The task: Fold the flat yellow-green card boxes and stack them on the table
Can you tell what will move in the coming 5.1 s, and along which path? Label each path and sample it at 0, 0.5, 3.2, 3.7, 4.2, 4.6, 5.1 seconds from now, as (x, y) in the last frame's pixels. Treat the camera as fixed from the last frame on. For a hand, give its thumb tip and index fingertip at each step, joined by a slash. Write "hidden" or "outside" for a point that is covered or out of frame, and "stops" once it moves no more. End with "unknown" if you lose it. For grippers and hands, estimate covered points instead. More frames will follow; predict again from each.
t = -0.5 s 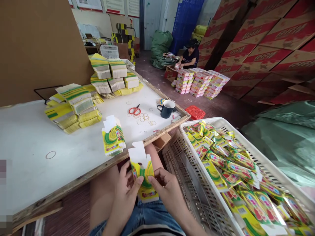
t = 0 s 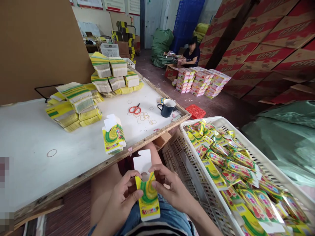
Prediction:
yellow-green card box: (112, 136) (112, 136) (109, 136) (166, 152) (150, 178) (149, 174) (150, 179)
left hand: (145, 189)/(142, 179) (147, 183)/(149, 171) (112, 149)/(111, 146) unknown
right hand: (152, 181)/(148, 175) (157, 174)/(153, 167) (147, 160)/(146, 163) (154, 170)/(146, 162) (149, 175)/(142, 174) (150, 172)/(148, 167) (153, 176)/(153, 159)

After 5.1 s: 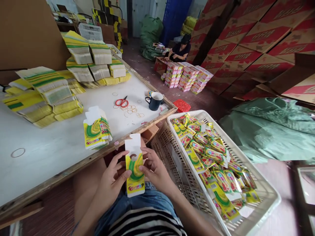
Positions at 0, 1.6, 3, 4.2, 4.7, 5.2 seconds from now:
yellow-green card box: (134, 170) (178, 131) (201, 137) stops
yellow-green card box: hidden (95, 129) (122, 153) (124, 146) (122, 157) (120, 162)
yellow-green card box: hidden hidden (118, 153) (108, 136) (93, 130) (93, 130)
right hand: (139, 167)/(140, 151) (180, 142)/(179, 143) (125, 152)/(118, 147) (128, 148)/(126, 144) (129, 152)/(132, 152) (128, 155)/(129, 157)

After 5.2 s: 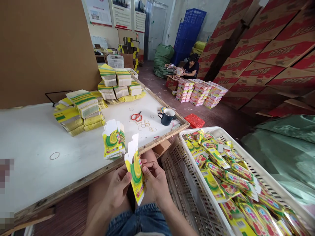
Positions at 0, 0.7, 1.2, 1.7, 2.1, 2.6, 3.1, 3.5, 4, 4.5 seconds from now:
yellow-green card box: (136, 174) (141, 172) (147, 189) (154, 190) (159, 189) (166, 191) (214, 168) hidden hidden hidden
yellow-green card box: (113, 140) (113, 140) (113, 140) (113, 140) (113, 140) (113, 140) (113, 140) (115, 140) (123, 143) (128, 159)
left hand: (133, 172)/(141, 164) (140, 170)/(130, 155) (142, 184)/(144, 171) (149, 184)/(148, 165) (158, 185)/(160, 168) (163, 183)/(162, 167) (145, 160)/(145, 148) (115, 151)/(115, 148) (119, 162)/(123, 157) (120, 155)/(123, 154)
right hand: (143, 167)/(144, 170) (147, 172)/(149, 159) (151, 179)/(147, 178) (163, 173)/(156, 170) (162, 184)/(162, 171) (170, 173)/(166, 168) (216, 167)/(212, 166) (175, 164)/(172, 164) (135, 148)/(131, 156) (133, 156)/(130, 155)

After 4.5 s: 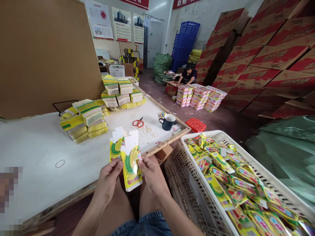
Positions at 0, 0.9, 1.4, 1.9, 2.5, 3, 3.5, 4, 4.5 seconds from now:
yellow-green card box: (132, 164) (134, 161) (136, 173) (133, 171) (144, 175) (150, 184) (153, 191) (155, 196) (155, 194)
yellow-green card box: (127, 164) (119, 144) (116, 147) stops
left hand: (124, 160)/(127, 159) (115, 143)/(116, 145) (133, 166)/(140, 164) (133, 164)/(134, 160) (141, 175)/(133, 156) (143, 181)/(144, 162) (148, 185)/(148, 172) (150, 189)/(150, 172) (153, 187)/(153, 170)
right hand: (137, 161)/(134, 161) (136, 156)/(134, 156) (142, 163)/(143, 165) (139, 172)/(139, 169) (150, 171)/(149, 158) (155, 175)/(155, 159) (160, 174)/(151, 173) (162, 176)/(156, 172) (161, 185)/(159, 174)

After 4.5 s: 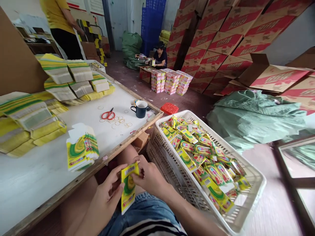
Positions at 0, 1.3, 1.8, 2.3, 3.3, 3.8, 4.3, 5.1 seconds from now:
yellow-green card box: (129, 186) (218, 153) hidden hidden hidden hidden hidden hidden
yellow-green card box: (79, 149) hidden (80, 148) (123, 174) (127, 178) (133, 189) (132, 182) (152, 149)
right hand: (134, 176)/(131, 165) (222, 144)/(222, 143) (153, 144)/(150, 147) (126, 170)/(130, 169) (128, 175)/(130, 156) (136, 164)/(132, 157) (138, 173)/(133, 164) (160, 148)/(161, 146)

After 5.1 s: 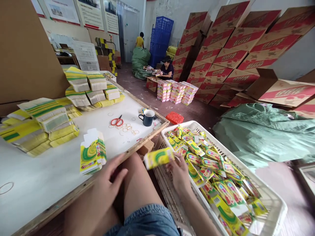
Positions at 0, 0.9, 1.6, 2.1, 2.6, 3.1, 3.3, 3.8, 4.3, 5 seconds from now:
yellow-green card box: (91, 153) (113, 159) (132, 190) (131, 184) (133, 191) (135, 198) (132, 193) (134, 195) (142, 192) (191, 141)
left hand: (124, 168)/(123, 155) (99, 181)/(109, 169) (125, 188)/(135, 174) (130, 177)/(129, 167) (130, 187)/(129, 172) (132, 191)/(133, 175) (130, 187)/(132, 170) (132, 188)/(133, 168) (141, 184)/(143, 166) (99, 163)/(93, 149)
right hand: (168, 158)/(168, 156) (144, 167)/(134, 175) (138, 181)/(141, 181) (137, 179)/(137, 186) (139, 183)/(140, 168) (145, 177)/(137, 172) (138, 188)/(136, 172) (138, 185)/(136, 172) (147, 175)/(145, 169) (176, 156)/(176, 155)

